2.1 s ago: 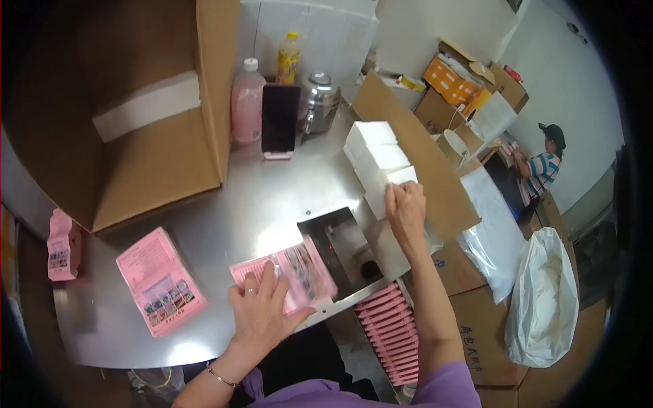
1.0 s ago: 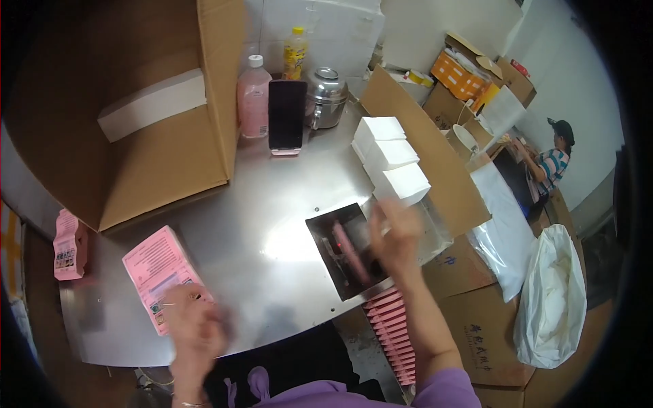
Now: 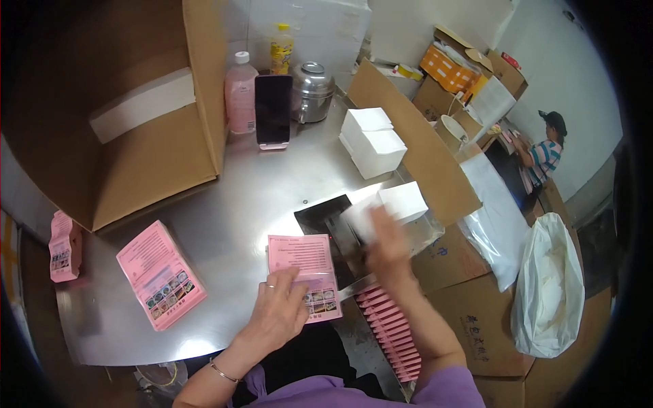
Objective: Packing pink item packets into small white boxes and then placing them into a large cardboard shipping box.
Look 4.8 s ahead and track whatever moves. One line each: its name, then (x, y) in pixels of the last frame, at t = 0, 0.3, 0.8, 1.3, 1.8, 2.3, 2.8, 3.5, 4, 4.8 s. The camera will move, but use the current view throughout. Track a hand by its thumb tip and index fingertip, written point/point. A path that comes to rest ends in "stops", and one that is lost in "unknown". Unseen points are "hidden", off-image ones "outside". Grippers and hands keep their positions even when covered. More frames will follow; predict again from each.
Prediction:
pink printed tissue sleeve: (303, 275) (293, 255) (291, 267) (306, 276) (307, 235) (306, 254) (327, 251) hidden hidden hidden
pink printed tissue sleeve: (159, 275) (159, 275) (159, 275) (159, 275) (159, 275) (159, 275) (159, 275) (297, 276) (274, 281) (301, 281)
small bunch of white tissues: hidden hidden hidden (401, 204) (300, 222) hidden hidden hidden hidden hidden
small bunch of white tissues: hidden hidden hidden hidden hidden hidden hidden (355, 219) (270, 279) hidden
left hand: (303, 304)/(301, 286) (309, 302)/(294, 261) (309, 297)/(290, 270) (307, 298)/(296, 280) (294, 310)/(290, 268) (303, 302)/(307, 293) (269, 321)/(278, 311) (294, 309)/(297, 287) (284, 301)/(275, 267) (308, 303)/(288, 282)
right hand: (374, 239)/(370, 213) (295, 276)/(291, 259) (396, 207)/(398, 209) (403, 216)/(403, 200) (308, 245)/(305, 210) (306, 252)/(302, 235) (343, 254)/(342, 253) (359, 240)/(356, 224) (339, 257)/(339, 236) (402, 215)/(403, 219)

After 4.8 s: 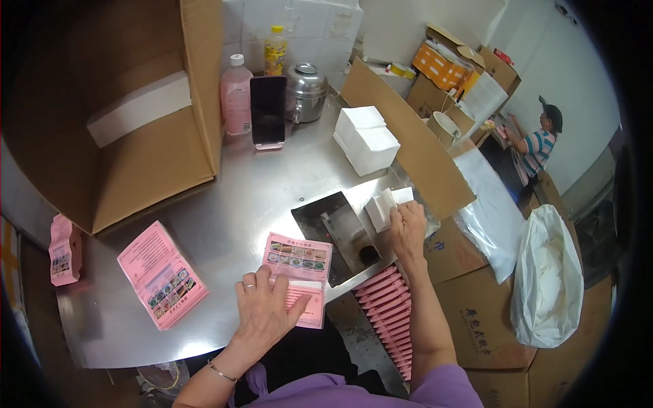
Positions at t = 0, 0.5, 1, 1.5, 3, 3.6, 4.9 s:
pink printed tissue sleeve: (296, 277) (286, 268) (328, 241) (353, 244) hidden hidden hidden
pink printed tissue sleeve: (161, 274) (161, 274) (161, 274) (261, 273) (298, 256) (348, 237) hidden
pink printed tissue sleeve: hidden hidden hidden (160, 276) (160, 276) (168, 269) (302, 275)
small bunch of white tissues: (386, 204) (284, 303) hidden hidden hidden hidden hidden
left hand: (304, 299)/(283, 279) (278, 303)/(272, 263) (231, 307)/(235, 294) (258, 296)/(265, 289) (300, 300)/(300, 259) (166, 296)/(167, 287) (301, 298)/(287, 273)
right hand: (393, 209)/(393, 214) (295, 313)/(276, 300) (336, 251)/(339, 248) (390, 211)/(390, 202) (295, 269)/(295, 255) (382, 216)/(386, 211) (392, 222)/(394, 207)

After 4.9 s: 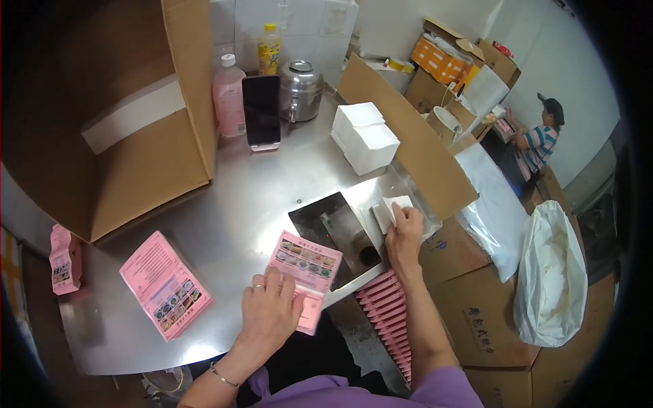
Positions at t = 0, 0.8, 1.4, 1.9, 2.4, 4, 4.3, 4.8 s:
pink printed tissue sleeve: (301, 279) (325, 245) (355, 249) hidden hidden hidden hidden hidden
pink printed tissue sleeve: (164, 285) (164, 285) (159, 279) (161, 278) (158, 279) (278, 277) (263, 270) (272, 273)
stack of white tissues: (395, 211) (395, 211) (398, 118) hidden hidden hidden hidden hidden
stack of white tissues: (371, 148) (371, 148) (371, 148) (371, 155) (384, 195) (398, 198) stops
stack of white tissues: (356, 120) (356, 120) (356, 120) (351, 131) (378, 160) stops
small bunch of white tissues: hidden hidden hidden hidden hidden (279, 317) (273, 304) (266, 286)
left hand: (301, 303)/(286, 278) (244, 306)/(223, 276) (163, 299)/(149, 285) (163, 298)/(157, 297) (157, 294)/(150, 287) (280, 316)/(268, 278) (274, 306)/(257, 264) (282, 296)/(266, 272)
right hand: (392, 223)/(394, 208) (333, 252)/(338, 246) (391, 141)/(393, 139) (353, 113)/(360, 121) (374, 177)/(385, 173) (284, 322)/(269, 304) (275, 285)/(270, 275) (374, 194)/(383, 191)

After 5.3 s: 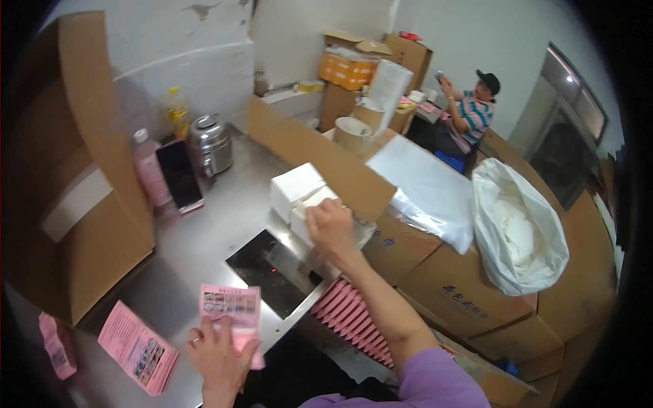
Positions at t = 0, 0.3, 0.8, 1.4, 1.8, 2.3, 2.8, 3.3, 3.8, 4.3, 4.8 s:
pink printed tissue sleeve: (231, 321) (242, 320) (233, 296) (257, 279) (275, 278) (275, 278) (264, 278) (269, 283) (276, 284) (258, 293) (275, 297)
pink printed tissue sleeve: (137, 347) (137, 347) (137, 347) (137, 347) (139, 344) (220, 320) (222, 325) (219, 321) stops
left hand: (253, 342)/(221, 324) (255, 339)/(233, 324) (250, 342)/(233, 310) (250, 349)/(247, 335) (140, 359)/(127, 353) (228, 343)/(228, 337) (233, 345)/(231, 342) (230, 342)/(228, 339) stops
right hand: (308, 215)/(310, 216) (321, 221)/(319, 211) (232, 312)/(222, 296) (258, 283)/(263, 282) (308, 228)/(314, 220) (289, 254)/(289, 248) (261, 294)/(268, 294) (262, 291)/(267, 291) (254, 273)/(253, 271) (244, 305)/(245, 285) (255, 304)/(249, 285)

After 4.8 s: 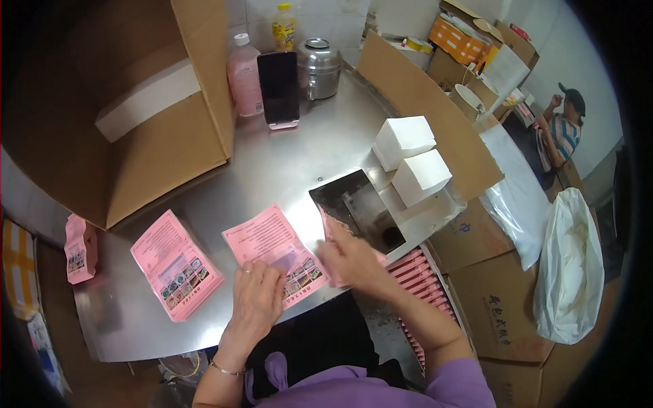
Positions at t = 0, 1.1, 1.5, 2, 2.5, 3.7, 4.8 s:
pink printed tissue sleeve: (342, 245) (374, 221) (374, 221) hidden hidden hidden hidden
pink printed tissue sleeve: (276, 256) (275, 259) (283, 257) (302, 250) (296, 251) (302, 262) (333, 214)
small bunch of white tissues: hidden hidden (424, 174) (360, 214) (286, 256) hidden hidden
left hand: (281, 281)/(281, 276) (280, 282)/(280, 278) (283, 279)/(285, 275) (305, 287)/(285, 247) (301, 280)/(277, 248) (310, 281)/(283, 263) (291, 312)/(296, 293)
right hand: (322, 247)/(320, 224) (414, 184)/(420, 173) (425, 183)/(425, 171) (301, 255)/(301, 240) (404, 183)/(413, 178) (420, 176)/(422, 181) (334, 222)/(336, 219)

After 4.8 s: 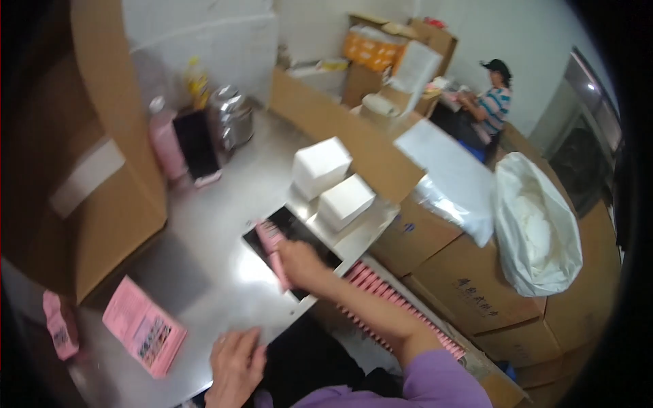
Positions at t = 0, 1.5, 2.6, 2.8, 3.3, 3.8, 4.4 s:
pink printed tissue sleeve: (144, 325) (241, 294) (263, 316) (269, 318) (254, 298) (252, 300) (252, 266)
small bunch of white tissues: hidden hidden (266, 281) (272, 275) (344, 210) (340, 208) hidden
left hand: (257, 349)/(255, 331) (270, 320)/(244, 294) (278, 340)/(254, 320) (280, 337)/(264, 321) (263, 314)/(241, 297) (259, 317)/(239, 306) (262, 322)/(243, 280)
right hand: (279, 259)/(280, 256) (295, 272)/(282, 263) (278, 290)/(264, 275) (277, 282)/(268, 268) (355, 214)/(351, 200) (350, 213)/(344, 200) (252, 276)/(246, 259)

